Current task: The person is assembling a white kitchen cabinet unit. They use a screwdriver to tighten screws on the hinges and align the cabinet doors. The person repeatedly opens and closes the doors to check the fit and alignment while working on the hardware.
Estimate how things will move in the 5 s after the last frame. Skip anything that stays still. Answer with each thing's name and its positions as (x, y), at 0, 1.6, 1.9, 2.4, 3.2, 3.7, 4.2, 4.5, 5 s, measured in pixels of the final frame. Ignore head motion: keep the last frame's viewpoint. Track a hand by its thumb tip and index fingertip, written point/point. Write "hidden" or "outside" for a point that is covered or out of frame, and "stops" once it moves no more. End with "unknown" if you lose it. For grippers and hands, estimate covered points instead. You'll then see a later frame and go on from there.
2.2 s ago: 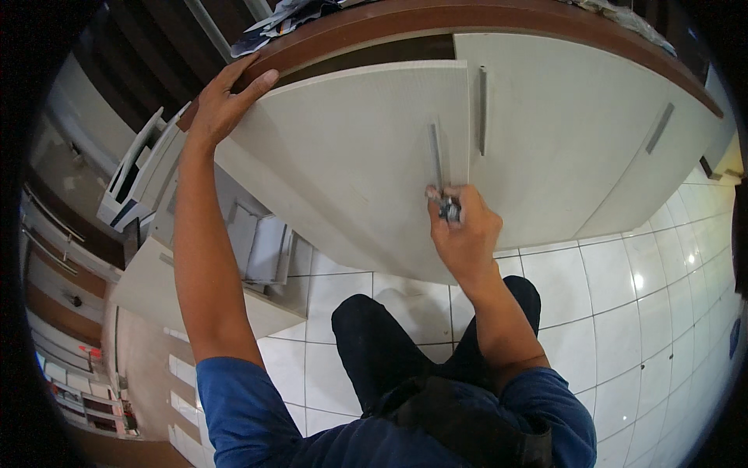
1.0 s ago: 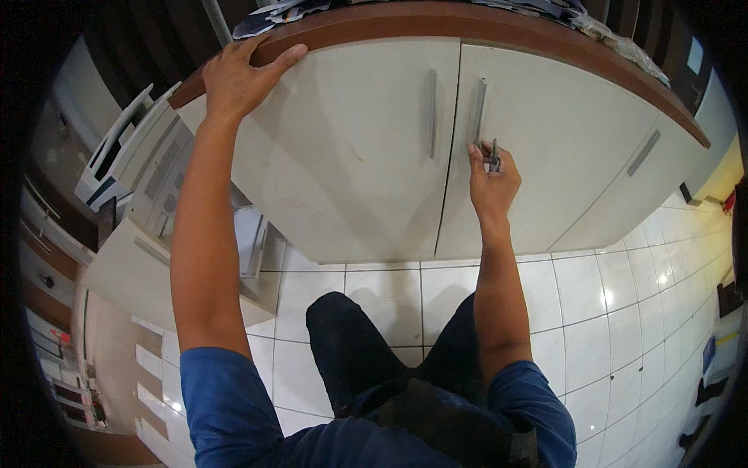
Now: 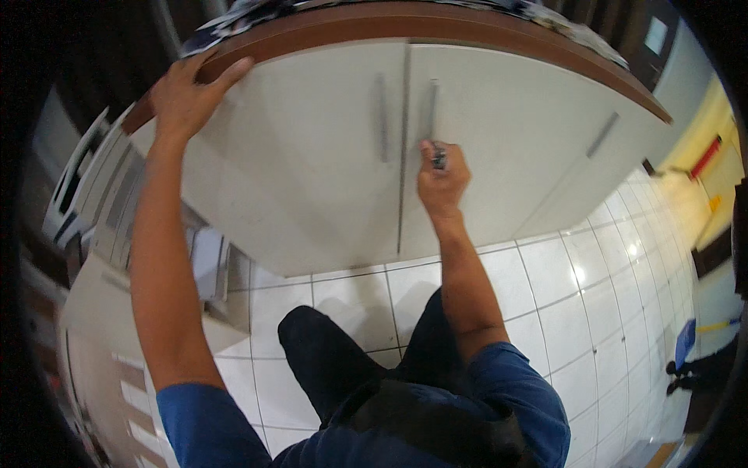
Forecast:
clear-handled screwdriver: (439, 157) (458, 165) (446, 180) (445, 180) (439, 178) (434, 180) (445, 217) (436, 242) (448, 254)
left hand: (248, 73)/(210, 56) (251, 61)/(209, 51) (250, 67)/(204, 54) (246, 78)/(204, 54) (245, 73)/(203, 59) (242, 73)/(202, 58) (231, 74)/(198, 57) (225, 73)/(197, 56) (218, 67)/(194, 54)
right hand: (428, 148)/(435, 145) (432, 162)/(438, 160) (423, 174)/(428, 170) (423, 171)/(427, 165) (423, 158)/(417, 175) (419, 161)/(412, 179) (438, 199)/(427, 211) (432, 227)/(425, 239) (459, 237)/(451, 243)

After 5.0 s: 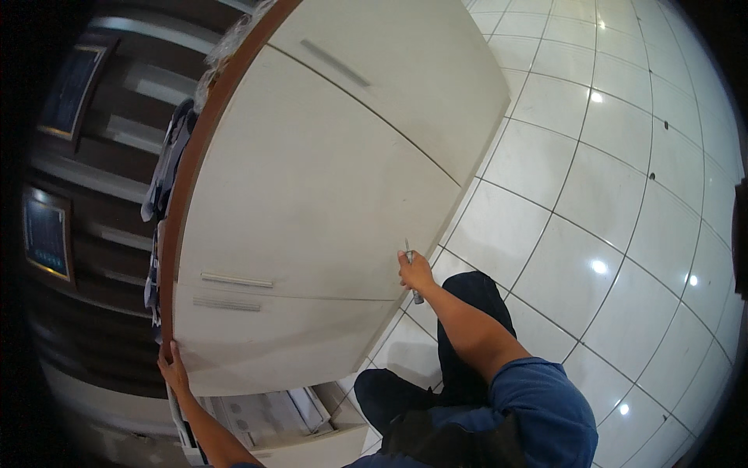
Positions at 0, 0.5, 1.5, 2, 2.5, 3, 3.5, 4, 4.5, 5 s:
clear-handled screwdriver: (413, 263) (416, 248) (412, 257) (408, 254) (343, 279) (246, 277) (247, 276) (254, 286) stops
right hand: (405, 244)/(408, 251) (407, 237)/(409, 242) (397, 255)/(406, 263) (394, 264)/(400, 264) (330, 288)/(336, 279) (238, 291)/(242, 277) (243, 293)/(251, 281) (254, 294)/(241, 278) stops

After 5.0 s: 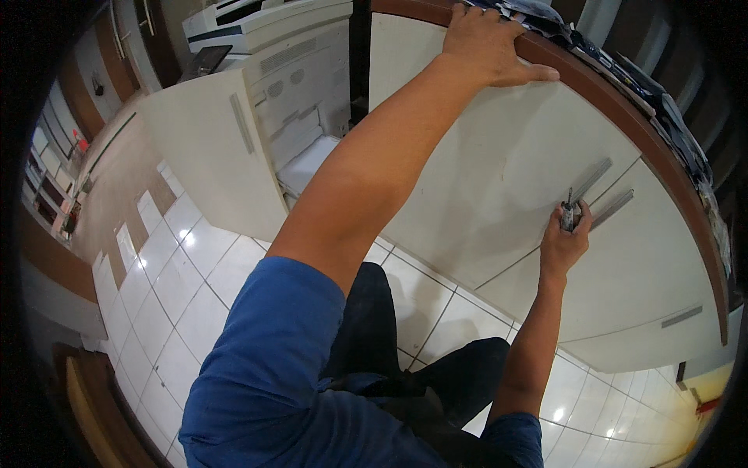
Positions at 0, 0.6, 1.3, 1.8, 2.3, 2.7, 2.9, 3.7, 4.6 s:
clear-handled screwdriver: (569, 214) (567, 216) (568, 217) (549, 254) (546, 257) (573, 292) (550, 272) (549, 249) (564, 229)
white cabinet door with metal handle: (491, 175) (491, 175) (491, 175) (502, 189) (505, 193) (509, 186) (493, 186) (483, 180) (487, 187)
left hand: (556, 75)/(519, 23) (556, 76)/(516, 24) (557, 78)/(520, 26) (539, 80)/(514, 27) (532, 84)/(509, 22) (558, 82)/(509, 21) (576, 76)/(527, 33) (563, 54)/(520, 28) (555, 70)/(520, 29)
right hand: (560, 207)/(579, 200) (558, 209)/(575, 202) (558, 210)/(573, 206) (536, 247)/(558, 241) (530, 252)/(554, 243) (554, 266)/(570, 262) (537, 262)/(548, 257) (540, 241)/(545, 241) (552, 222)/(560, 225)

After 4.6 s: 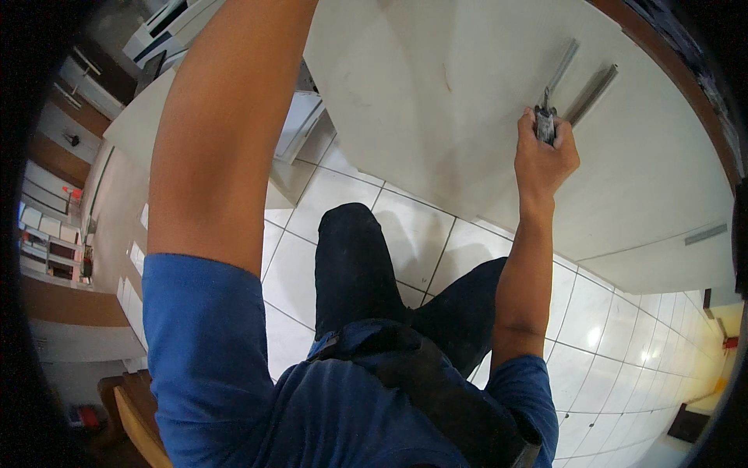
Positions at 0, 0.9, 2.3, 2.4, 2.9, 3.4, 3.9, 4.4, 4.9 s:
clear-handled screwdriver: (545, 123) (517, 215) (389, 154) (391, 152) (387, 154) (391, 153) (409, 150) (407, 148) (402, 145)
white cabinet door with metal handle: (446, 94) (386, 109) (209, 216) (206, 219) (209, 235) (207, 212) (202, 209) (206, 208) (208, 201)
left hand: outside outside (264, 316)/(226, 295) (281, 344)/(249, 328) (295, 347)/(277, 346) (291, 309)/(262, 315) (297, 306)/(269, 309) (290, 296)/(272, 294) (283, 289)/(273, 289)
right hand: (527, 117)/(539, 119) (517, 207)/(512, 199) (394, 154)/(397, 153) (396, 151)/(399, 150) (396, 152)/(399, 152) (397, 154)/(400, 149) (414, 148)/(417, 148) stops

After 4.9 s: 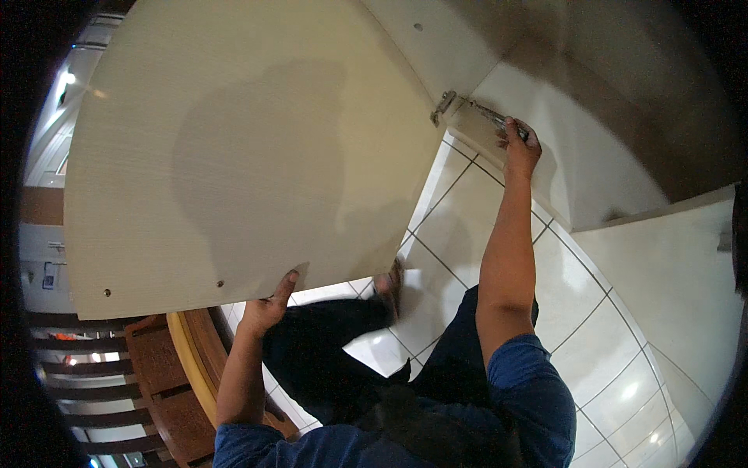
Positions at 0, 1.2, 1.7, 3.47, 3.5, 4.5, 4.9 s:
clear-handled screwdriver: (497, 119) (503, 87) (486, 125) (487, 118) (487, 117) (488, 115) (491, 111)
white cabinet door with metal handle: (245, 158) (262, 108) (264, 119) (254, 130) (255, 130) (271, 156) (271, 156)
left hand: (292, 277)/(287, 269) (275, 233)/(267, 222) (272, 241)/(260, 228) (272, 244)/(256, 233) (271, 244)/(256, 233) (379, 247)/(383, 249) (429, 180)/(434, 182)
right hand: (509, 120)/(512, 122) (513, 85)/(521, 85) (493, 120)/(494, 123) (502, 117)/(500, 119) (502, 117)/(500, 119) (499, 111)/(503, 113) (496, 108)/(502, 108)

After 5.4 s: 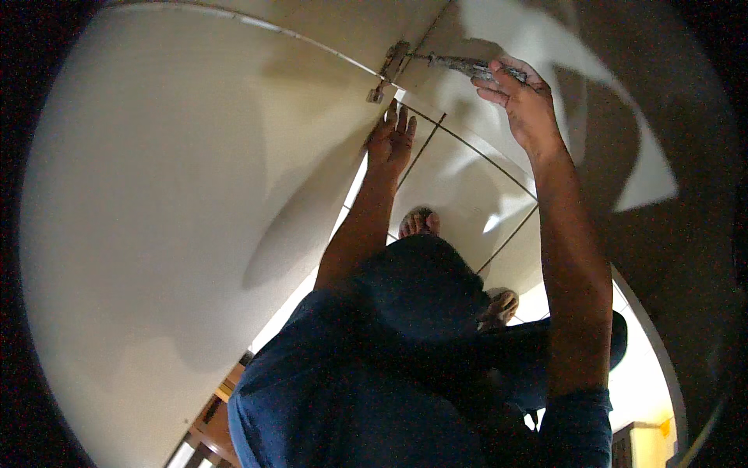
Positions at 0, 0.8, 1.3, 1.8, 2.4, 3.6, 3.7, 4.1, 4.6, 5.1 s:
clear-handled screwdriver: (471, 67) (465, 74) (463, 74) (462, 73) (460, 71) stops
white cabinet door with metal handle: (187, 211) (172, 209) (166, 211) (158, 210) (152, 214) (140, 208) stops
left hand: (387, 118)/(386, 107) (382, 99)/(382, 93) (380, 99)/(385, 94) (379, 98)/(383, 93) (377, 99)/(382, 95) (369, 101)/(377, 98) (369, 101)/(377, 98) (367, 101)/(377, 98) (368, 102)/(376, 98) (374, 100)/(382, 97)
right hand: (491, 65)/(491, 61) (488, 70)/(483, 67) (486, 72)/(481, 69) (486, 70)/(480, 68) (485, 68)/(479, 67) (479, 62)/(472, 63) (479, 61)/(471, 62) (477, 60)/(469, 61) (475, 64)/(469, 60) (476, 59)/(468, 74)

